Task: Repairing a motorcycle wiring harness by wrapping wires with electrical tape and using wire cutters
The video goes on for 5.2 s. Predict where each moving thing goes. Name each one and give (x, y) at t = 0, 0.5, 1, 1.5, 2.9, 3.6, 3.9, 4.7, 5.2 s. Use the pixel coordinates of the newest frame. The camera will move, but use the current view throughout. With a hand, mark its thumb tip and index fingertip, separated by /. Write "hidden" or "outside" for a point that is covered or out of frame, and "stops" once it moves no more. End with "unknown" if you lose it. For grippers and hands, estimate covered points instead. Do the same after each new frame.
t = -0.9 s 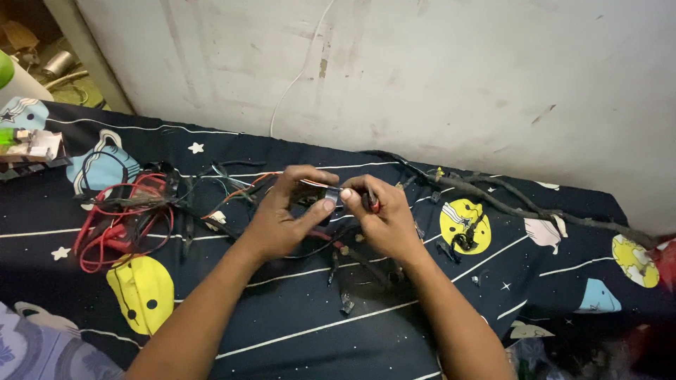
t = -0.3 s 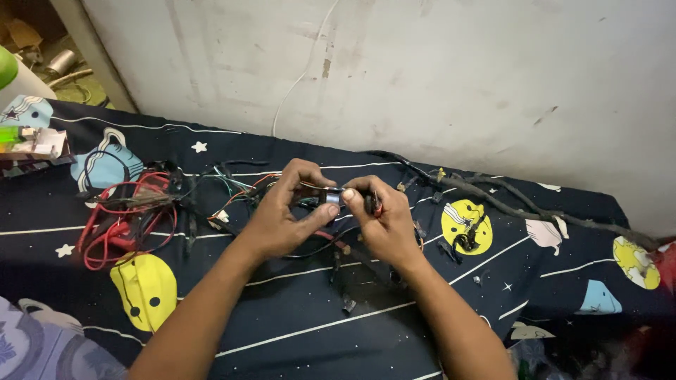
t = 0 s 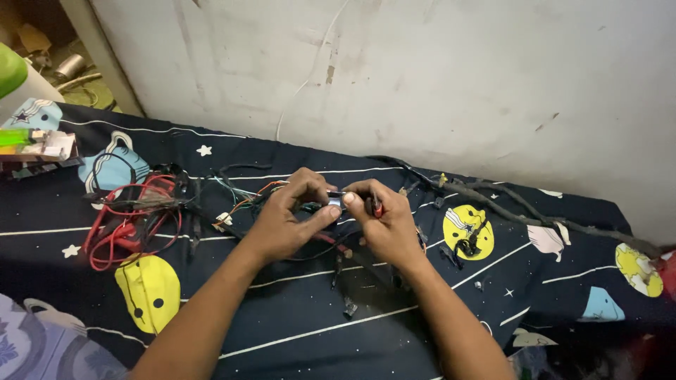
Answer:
black electrical tape roll: (333, 203) (323, 198) (316, 195) (314, 194) (316, 208) (315, 216) stops
red utility knife: (376, 207) (370, 209) (364, 217) (351, 225) (349, 216) (351, 224) (351, 224) (343, 223) (356, 221)
motorcycle wiring harness: (342, 193) (339, 191) (332, 188) (330, 187) (331, 197) (334, 206) (333, 208) (331, 207) (338, 199)
left hand: (338, 212)/(325, 205) (328, 207)/(318, 186) (316, 193)/(308, 176) (318, 197)/(311, 176) (321, 209)/(317, 183) (321, 226)/(318, 190) (322, 227)/(319, 192) (325, 230)/(321, 192) (325, 234)/(325, 193)
right hand: (345, 198)/(343, 196) (342, 225)/(373, 202) (342, 231)/(355, 208) (362, 197)/(355, 194) (342, 223)/(344, 215) (342, 231)/(350, 226) (342, 229)/(349, 225) (335, 230)/(344, 227) (349, 225)/(358, 225)

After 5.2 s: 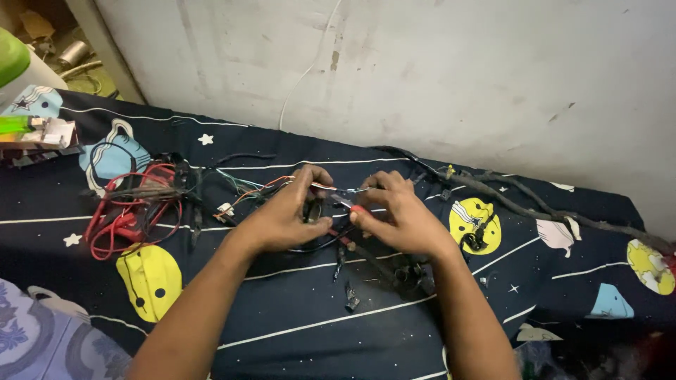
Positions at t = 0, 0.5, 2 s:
black electrical tape roll: (315, 209) (312, 202) (333, 216)
red utility knife: (360, 213) (372, 229) (385, 238)
left hand: (328, 227)/(329, 185) (324, 217)/(327, 173) (334, 202)/(330, 189)

